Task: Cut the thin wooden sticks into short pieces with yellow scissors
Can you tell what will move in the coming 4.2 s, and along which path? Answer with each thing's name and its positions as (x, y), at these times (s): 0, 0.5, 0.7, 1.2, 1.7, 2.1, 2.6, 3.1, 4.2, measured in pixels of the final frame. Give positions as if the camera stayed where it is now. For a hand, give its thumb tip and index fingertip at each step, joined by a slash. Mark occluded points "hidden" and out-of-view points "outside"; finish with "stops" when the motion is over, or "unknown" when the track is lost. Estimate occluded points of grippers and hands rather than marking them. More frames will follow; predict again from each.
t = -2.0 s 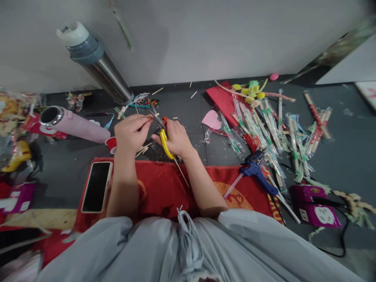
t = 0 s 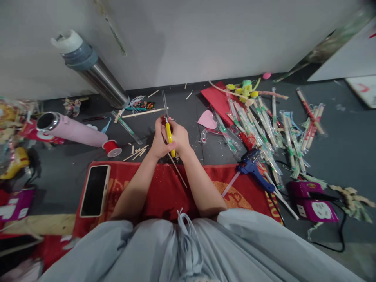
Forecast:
yellow-handled scissors: (167, 124) (167, 124) (168, 124) (159, 131) (158, 132) (159, 132) (159, 131) (159, 131) (160, 125)
thin wooden stick: (143, 113) (143, 113) (144, 111) (143, 119) (140, 121) (141, 121) (142, 121) (140, 124) (137, 121)
left hand: (175, 146)/(166, 116) (176, 147)/(166, 117) (175, 144)/(167, 115) (142, 124)/(145, 122) (141, 124)/(145, 125) (145, 123)/(147, 125) (147, 122)/(146, 125) (145, 123)/(145, 122) (167, 132)/(164, 119)
right hand: (161, 125)/(164, 129) (162, 125)/(164, 129) (162, 125)/(163, 127) (149, 132)/(159, 128) (146, 142)/(156, 124) (147, 144)/(157, 122) (147, 142)/(158, 122) (149, 132)/(160, 130) (157, 134)/(164, 133)

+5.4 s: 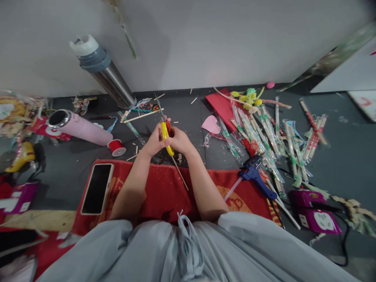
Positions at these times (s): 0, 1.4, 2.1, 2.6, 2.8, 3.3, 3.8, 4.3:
thin wooden stick: (143, 115) (141, 116) (145, 113) (145, 122) stops
left hand: (169, 142)/(168, 117) (165, 143)/(167, 119) (169, 140)/(164, 118) (150, 122)/(149, 122) (150, 123)/(149, 123) (150, 124)/(146, 127) (154, 125)/(147, 130) (153, 122)/(149, 127)
right hand: (162, 137)/(165, 135) (162, 136)/(165, 136) (162, 133)/(167, 131) (160, 135)/(168, 128) stops

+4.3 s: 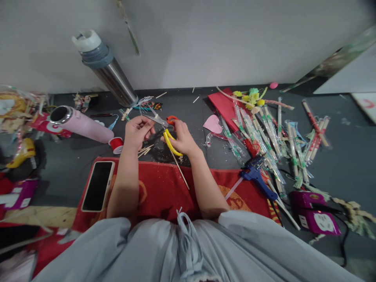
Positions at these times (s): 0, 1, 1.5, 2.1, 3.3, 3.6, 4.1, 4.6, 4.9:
right hand: (160, 137)/(168, 125) (157, 135)/(167, 134) stops

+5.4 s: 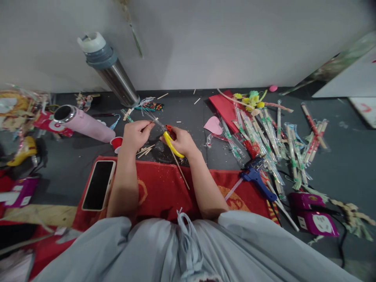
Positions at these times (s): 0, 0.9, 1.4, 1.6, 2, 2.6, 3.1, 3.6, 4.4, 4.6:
right hand: (160, 138)/(169, 139) (159, 136)/(169, 131) (159, 136)/(169, 134) (159, 136)/(169, 136) (159, 136)/(169, 131) (159, 137)/(168, 128) (160, 137)/(169, 129) (159, 138)/(169, 128) (158, 138)/(170, 131) (158, 137)/(169, 133)

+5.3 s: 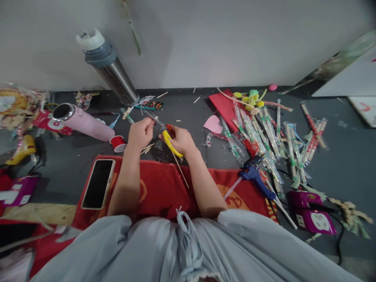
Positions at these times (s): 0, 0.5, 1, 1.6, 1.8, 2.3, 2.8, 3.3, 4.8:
left hand: (153, 122)/(154, 128) (154, 120)/(154, 129) (156, 120)/(154, 131) (154, 120)/(154, 131) (154, 122)/(154, 125) (154, 122)/(158, 128) (155, 122)/(158, 126) (153, 122)/(155, 128) (148, 126)/(145, 130)
right hand: (157, 135)/(168, 136) (157, 136)/(168, 129) (156, 138)/(167, 131) (156, 135)/(167, 132) (156, 134)/(167, 129) (156, 137)/(167, 127) (156, 137)/(167, 129) (156, 134)/(166, 131) (154, 134)/(168, 138)

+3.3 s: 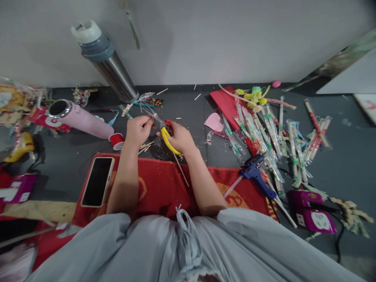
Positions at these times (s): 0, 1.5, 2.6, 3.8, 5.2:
yellow-handled scissors: (164, 128) (161, 128) (196, 109) (197, 109) hidden
left hand: (153, 119)/(155, 126) (147, 124)/(145, 127) (172, 90)/(176, 86) (183, 80)/(179, 79) (181, 147)/(181, 147)
right hand: (155, 132)/(166, 129) (154, 132)/(167, 136) (191, 107)/(193, 122) (191, 107)/(193, 122) unknown

